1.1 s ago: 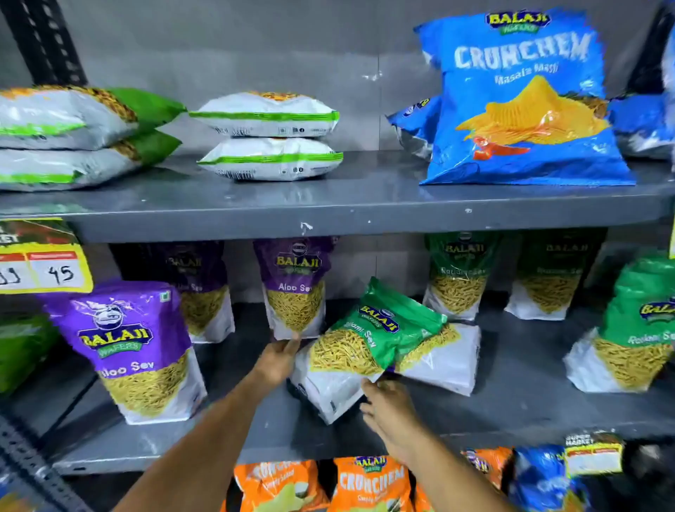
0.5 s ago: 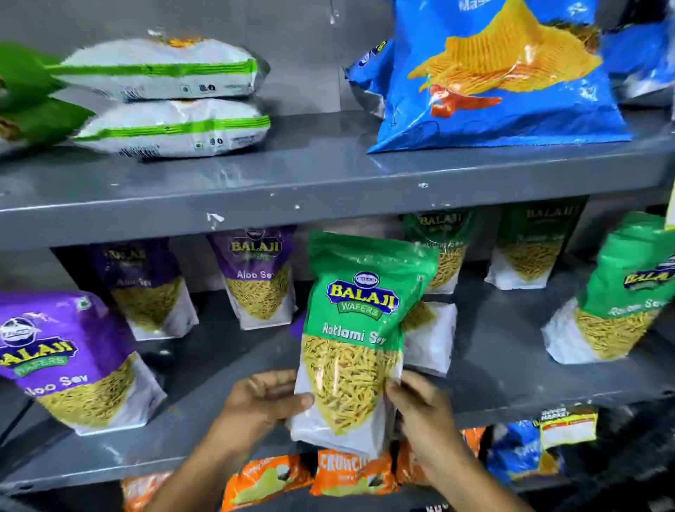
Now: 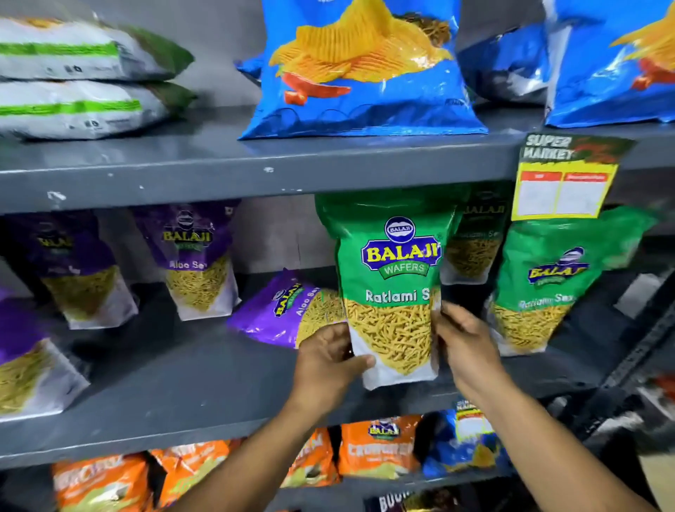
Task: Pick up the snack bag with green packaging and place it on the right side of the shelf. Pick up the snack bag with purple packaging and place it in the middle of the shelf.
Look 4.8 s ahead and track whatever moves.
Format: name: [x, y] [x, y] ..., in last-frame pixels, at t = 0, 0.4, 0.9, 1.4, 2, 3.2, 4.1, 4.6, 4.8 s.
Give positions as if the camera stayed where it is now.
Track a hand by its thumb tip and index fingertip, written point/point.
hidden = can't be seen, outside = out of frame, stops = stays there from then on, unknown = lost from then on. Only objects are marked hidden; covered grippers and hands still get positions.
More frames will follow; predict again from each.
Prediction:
green Balaji Ratlami Sev snack bag: [392, 287] [438, 301] [448, 302] stops
purple Balaji Aloo Sev snack bag: [298, 315] [298, 315] [298, 315] [300, 319] [303, 320] [194, 291] [136, 312] [156, 319] [156, 321]
left hand: [373, 366]/[369, 334] [416, 369]/[407, 343] [380, 386]/[375, 377] [306, 348]/[319, 353] [309, 359]/[306, 355] [155, 313]/[157, 312] [108, 379]/[120, 356] [126, 393]/[140, 366] [128, 395]/[141, 366]
right hand: [433, 313]/[421, 311] [461, 319]/[450, 305] [474, 368]/[469, 353] [314, 306]/[316, 287] [336, 297]/[339, 305] [235, 322]/[236, 320] [175, 374]/[190, 345] [198, 377]/[203, 361] [199, 379]/[207, 363]

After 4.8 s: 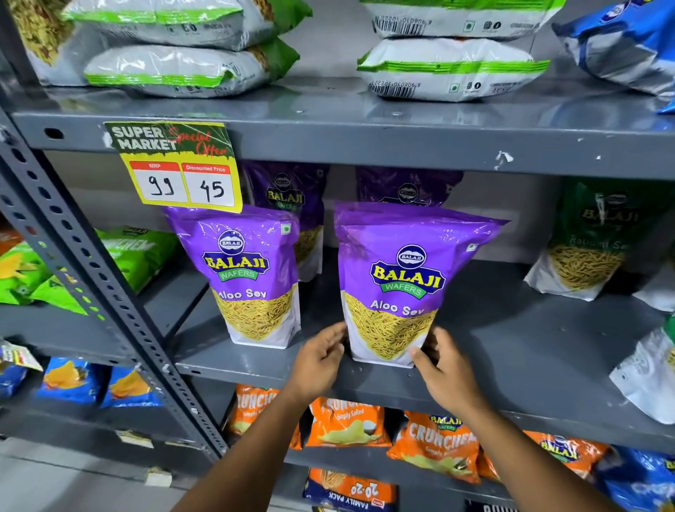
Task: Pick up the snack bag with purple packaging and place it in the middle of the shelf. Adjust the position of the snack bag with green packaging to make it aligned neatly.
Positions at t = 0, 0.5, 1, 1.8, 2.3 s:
green Balaji Ratlami Sev snack bag: [651, 373] [651, 373] [651, 373] outside outside
left hand: [340, 347]/[349, 324] [334, 344]/[336, 327] [576, 393]/[566, 364] [628, 382]/[634, 350] [613, 380]/[622, 348]
right hand: [412, 350]/[415, 336] [438, 365]/[452, 333] outside outside/[659, 367] outside/[661, 365]

